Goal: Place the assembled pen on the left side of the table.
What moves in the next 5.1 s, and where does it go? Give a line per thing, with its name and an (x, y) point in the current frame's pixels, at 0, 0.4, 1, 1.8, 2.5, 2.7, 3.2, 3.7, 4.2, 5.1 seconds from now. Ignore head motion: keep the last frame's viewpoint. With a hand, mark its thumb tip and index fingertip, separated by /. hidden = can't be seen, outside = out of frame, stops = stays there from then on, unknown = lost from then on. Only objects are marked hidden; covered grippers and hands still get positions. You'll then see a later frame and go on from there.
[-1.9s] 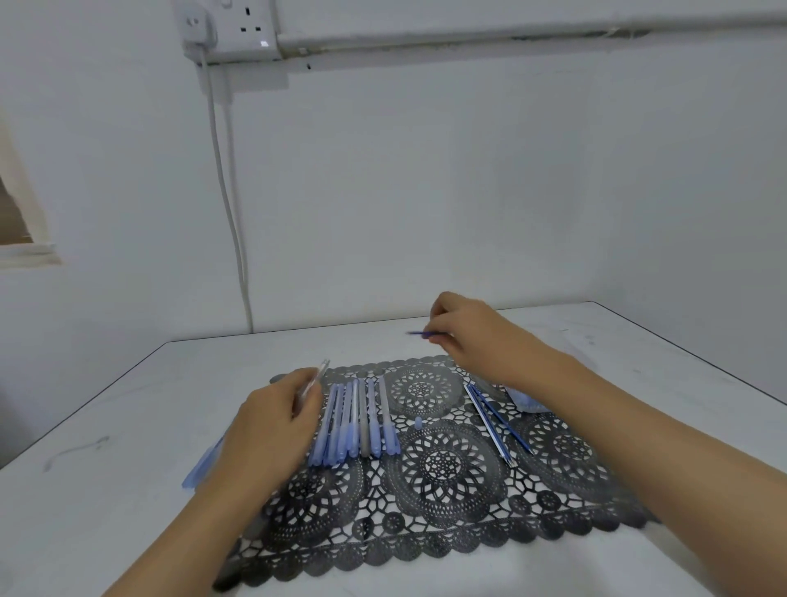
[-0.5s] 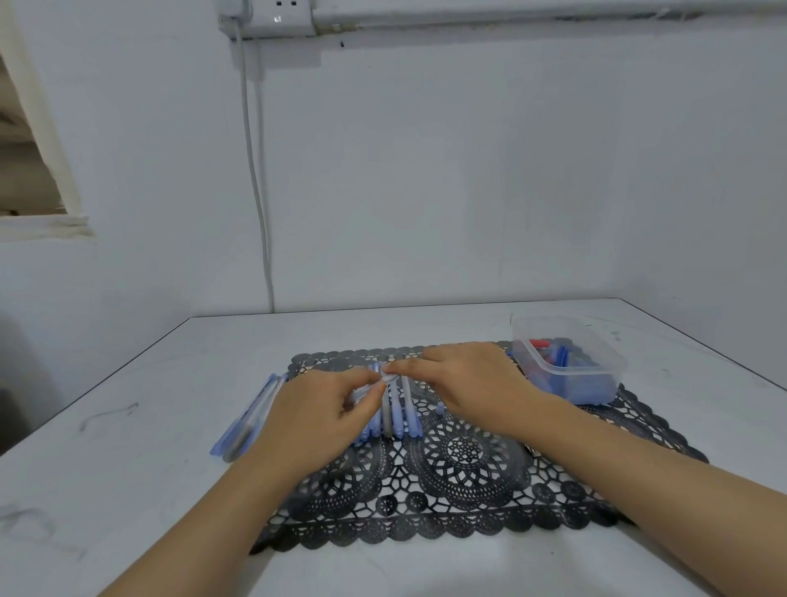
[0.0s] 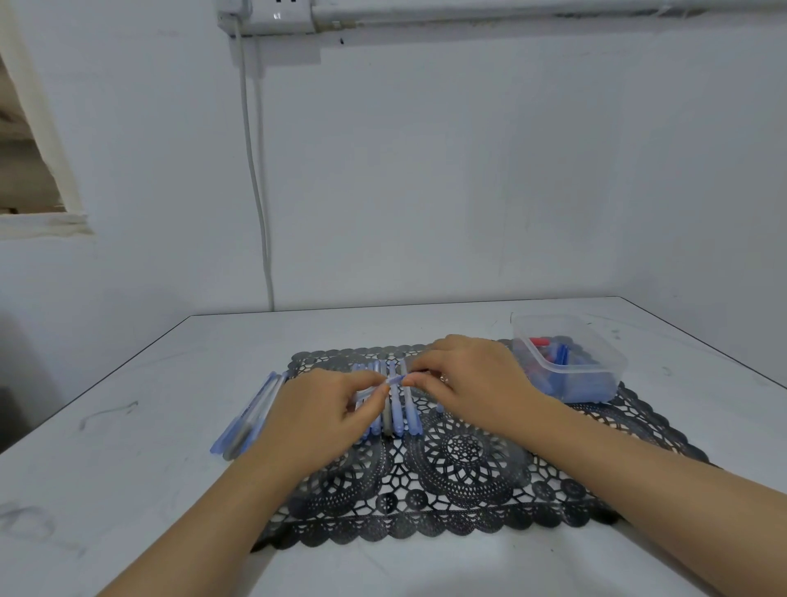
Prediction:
blue ink cartridge: hidden (425, 364) (422, 365) (395, 383) hidden hidden hidden hidden hidden hidden
small blue pen tip: (440, 406) (440, 406) (440, 406) hidden hidden (433, 404) (403, 379) (400, 383) (408, 378) hidden
right hand: (396, 371)/(403, 366) (397, 374)/(423, 357) (396, 377)/(428, 363) (408, 383)/(387, 377) (425, 401)/(421, 394) (427, 404)/(422, 399) (411, 379)/(401, 370) (401, 382)/(392, 375) (403, 358)/(406, 387) (401, 354)/(419, 393)

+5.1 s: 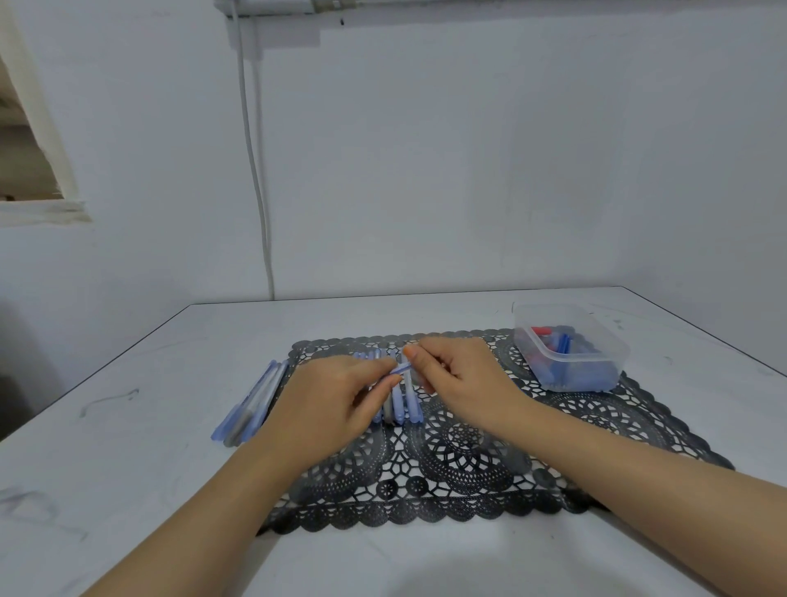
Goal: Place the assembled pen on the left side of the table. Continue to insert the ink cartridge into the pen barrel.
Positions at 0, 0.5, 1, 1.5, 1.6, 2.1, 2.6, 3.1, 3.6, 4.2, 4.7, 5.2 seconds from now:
translucent blue pen barrel: (376, 382) (377, 376) (352, 340) (245, 342) (238, 358) (218, 400) (216, 404) stops
translucent pen barrel with blue cap: (412, 394) (412, 394) (412, 394) (412, 394) (412, 394) (412, 394) (412, 394) (405, 385) (421, 373) (422, 318) (381, 342) (381, 355)
left hand: (401, 375)/(408, 365) (398, 373)/(397, 363) (360, 342)/(366, 330) (252, 346)/(264, 351) (248, 361)/(256, 368) (232, 393)/(239, 397) (230, 385)/(212, 404) (231, 374)/(231, 384) (233, 381)/(246, 376) (330, 342)/(339, 324) (374, 348)/(370, 350) (369, 346)/(370, 380)
right hand: (402, 342)/(420, 381) (399, 336)/(431, 385) (410, 342)/(413, 380) (430, 388)/(432, 356) (429, 387)/(430, 358) (430, 385)/(428, 356) (438, 387)/(443, 398) (405, 375)/(394, 371) (433, 377)/(418, 379) (402, 344)/(431, 256) (397, 332)/(401, 333) (413, 331)/(406, 352)

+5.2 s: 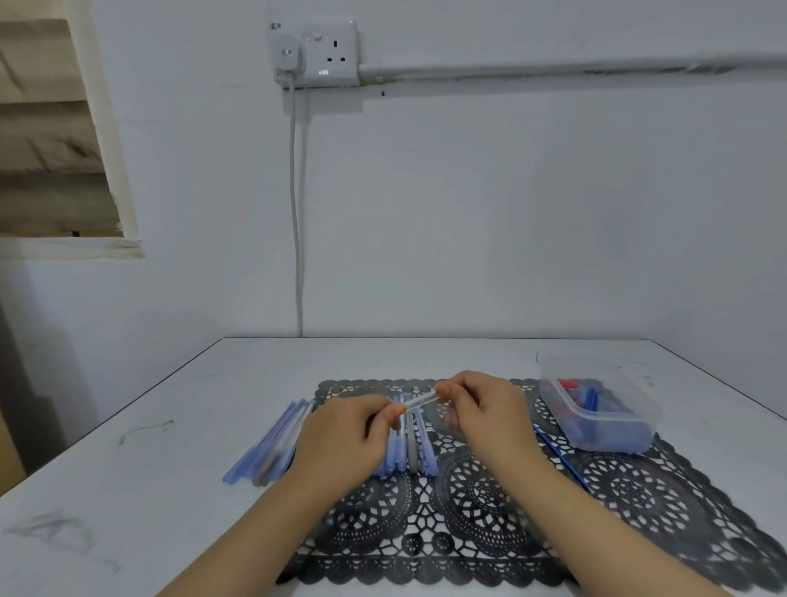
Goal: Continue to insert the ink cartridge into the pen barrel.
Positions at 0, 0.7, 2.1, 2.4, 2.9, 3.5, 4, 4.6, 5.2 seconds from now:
translucent pen barrel with blue cap: (411, 404) (409, 418) (408, 411) (406, 411) (394, 420) (387, 407) stops
small blue pen tip: hidden hidden hidden hidden (425, 420) (422, 409) (440, 424) (458, 439) (464, 439)
left hand: (399, 394)/(398, 427) (401, 406)/(415, 446) (398, 396)/(401, 424) (393, 395)/(392, 425) (389, 403)/(352, 435) (379, 391)/(364, 422) (377, 394)/(358, 420) (377, 393)/(360, 419) (379, 394)/(365, 417)
right hand: (441, 381)/(434, 401) (437, 404)/(429, 390) (443, 393)/(433, 391) (447, 406)/(437, 388) (436, 417)/(413, 412) (424, 409)/(411, 401) (486, 381)/(461, 348) (466, 431)/(442, 427) (462, 399)/(436, 386)

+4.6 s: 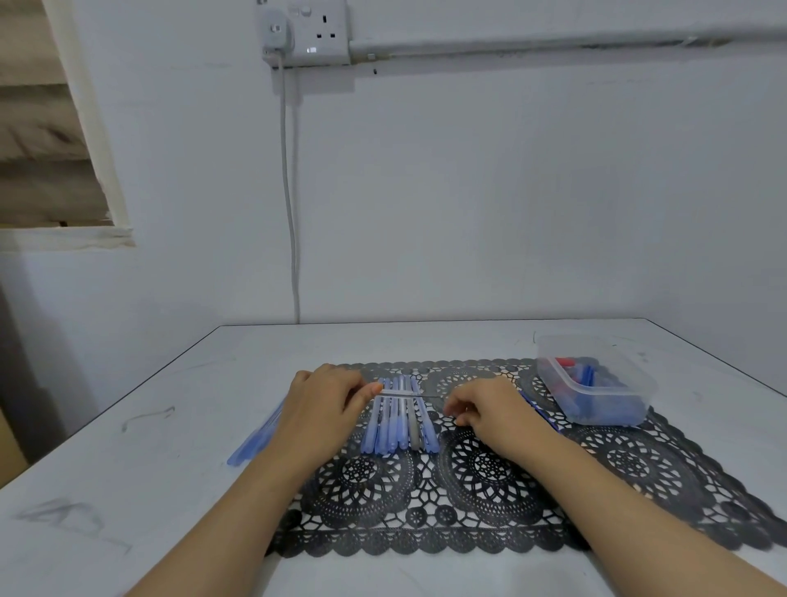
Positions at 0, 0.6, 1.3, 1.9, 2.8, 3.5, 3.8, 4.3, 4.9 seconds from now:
translucent pen barrel with blue cap: (386, 391) (387, 391) (385, 388) (385, 387) (384, 389) (387, 387) (380, 378) stops
black ink cartridge: (428, 395) (430, 396) (422, 393) (455, 383) (528, 437) (528, 446) stops
left hand: (378, 374)/(362, 400) (380, 375)/(366, 397) (379, 371)/(366, 395) (377, 370)/(365, 394) (377, 370)/(362, 397) (377, 369)/(365, 397) (368, 368)/(373, 372) stops
right hand: (466, 409)/(442, 406) (462, 378)/(436, 366) (422, 390)/(404, 368) (482, 383)/(448, 366) (528, 402)/(503, 412) (580, 334)/(550, 329) (590, 370)/(600, 371) (574, 361)/(583, 363) (578, 365)/(585, 368)

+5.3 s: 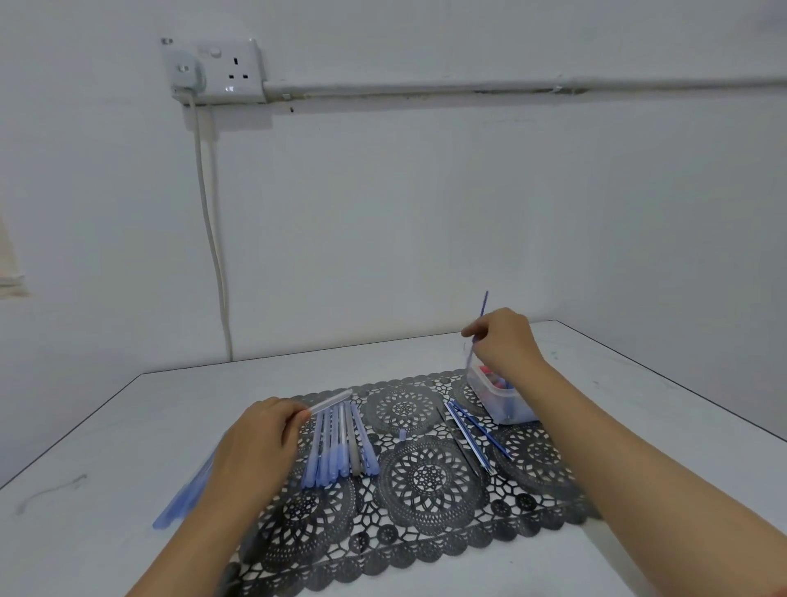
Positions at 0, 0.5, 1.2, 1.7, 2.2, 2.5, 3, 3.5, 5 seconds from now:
translucent pen barrel with blue cap: (315, 407) (335, 414) (340, 418) stops
blue ink cartridge: (478, 324) (413, 384) (471, 391) (472, 388) (478, 383) (477, 385) (411, 393) (392, 403) (372, 408)
left hand: (303, 402)/(309, 400) (325, 412)/(330, 411) (332, 413)/(338, 415) (335, 416)/(341, 417) (330, 412)/(338, 415) (335, 411)/(340, 415) (337, 411)/(342, 408) (339, 416)/(345, 411) (337, 414)/(343, 414)
right hand: (483, 339)/(464, 335) (447, 411)/(413, 384) (431, 433)/(376, 398) (428, 429)/(377, 399) (437, 421)/(387, 391) (432, 424)/(386, 391) (396, 396)/(418, 391) (400, 411)/(408, 405) (425, 403)/(393, 386)

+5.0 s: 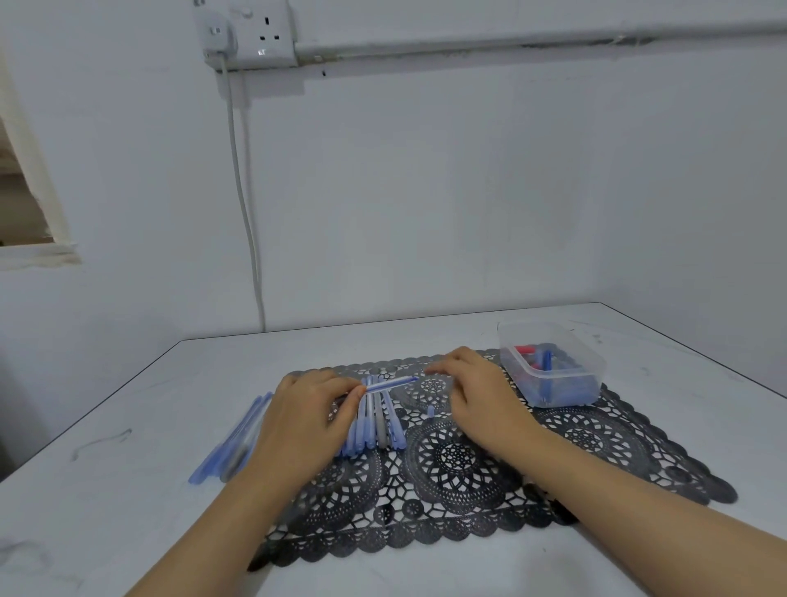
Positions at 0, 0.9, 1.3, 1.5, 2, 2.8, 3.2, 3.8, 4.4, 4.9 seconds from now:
small blue pen tip: (430, 411) (425, 378) (417, 379) (418, 379) (417, 383) hidden hidden hidden hidden hidden
left hand: (363, 385)/(369, 386) (361, 383)/(367, 383) (363, 381)/(368, 386) (363, 384)/(369, 386) (369, 389)/(376, 390) (368, 384)/(375, 387) (369, 385)/(375, 386) (372, 388)/(373, 387) (377, 392)/(375, 390) (369, 390)/(370, 382)
right hand: (455, 380)/(422, 361) (427, 369)/(414, 353) (424, 378)/(405, 370) (426, 377)/(405, 370) (420, 384)/(402, 375) (421, 371)/(417, 387) (420, 370)/(417, 392) (419, 367)/(423, 402) (418, 367)/(424, 409) (413, 372)/(422, 414)

